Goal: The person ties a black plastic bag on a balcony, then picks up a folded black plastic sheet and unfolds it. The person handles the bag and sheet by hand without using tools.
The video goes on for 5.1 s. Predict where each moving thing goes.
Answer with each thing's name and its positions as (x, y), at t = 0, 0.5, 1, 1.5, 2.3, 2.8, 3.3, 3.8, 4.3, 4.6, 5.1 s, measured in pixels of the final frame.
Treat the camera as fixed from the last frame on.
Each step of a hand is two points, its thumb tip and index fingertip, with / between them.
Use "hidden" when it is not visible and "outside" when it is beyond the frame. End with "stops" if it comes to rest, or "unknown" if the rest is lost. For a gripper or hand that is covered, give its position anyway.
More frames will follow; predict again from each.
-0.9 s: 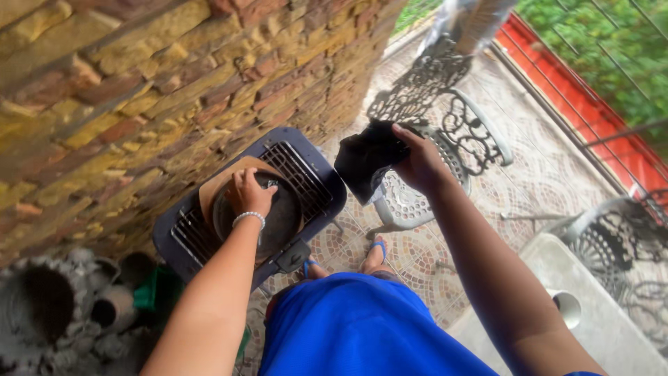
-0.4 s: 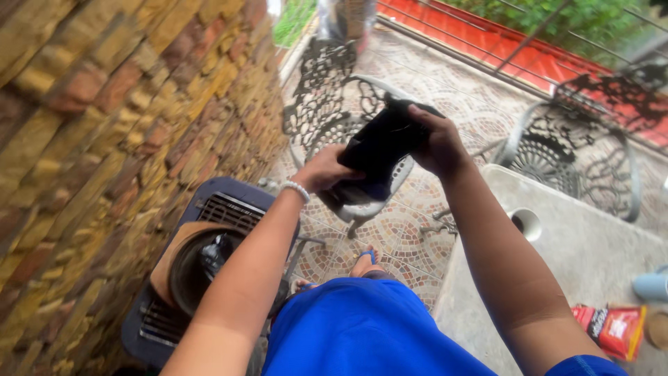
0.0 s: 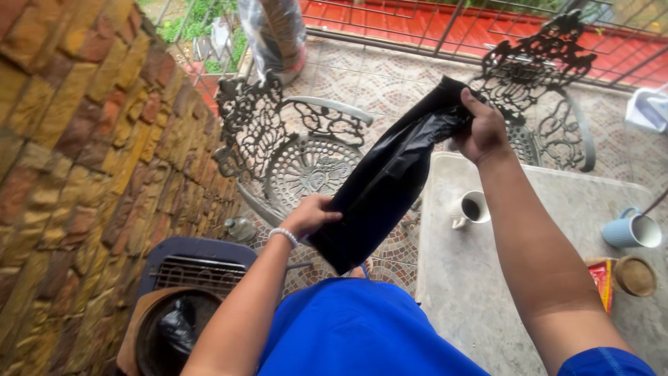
black plastic sheet: (388, 175) (383, 99) (428, 109) (476, 59) (527, 91) (542, 84) (533, 23) outside outside outside (569, 13)
left hand: (339, 218)/(343, 209) (384, 158)/(381, 151) (457, 81)/(440, 70) (485, 12)/(480, 21) (553, 42)/(550, 45) (560, 27)/(552, 32) outside outside outside outside outside/(569, 3)
right hand: (464, 90)/(448, 88) (451, 108)/(461, 91) (449, 74)/(448, 72) (530, 64)/(531, 59) (550, 122)/(582, 114) (597, 127)/(610, 110) (573, 30)/(592, 20) outside outside (511, 12)/(518, 10) outside

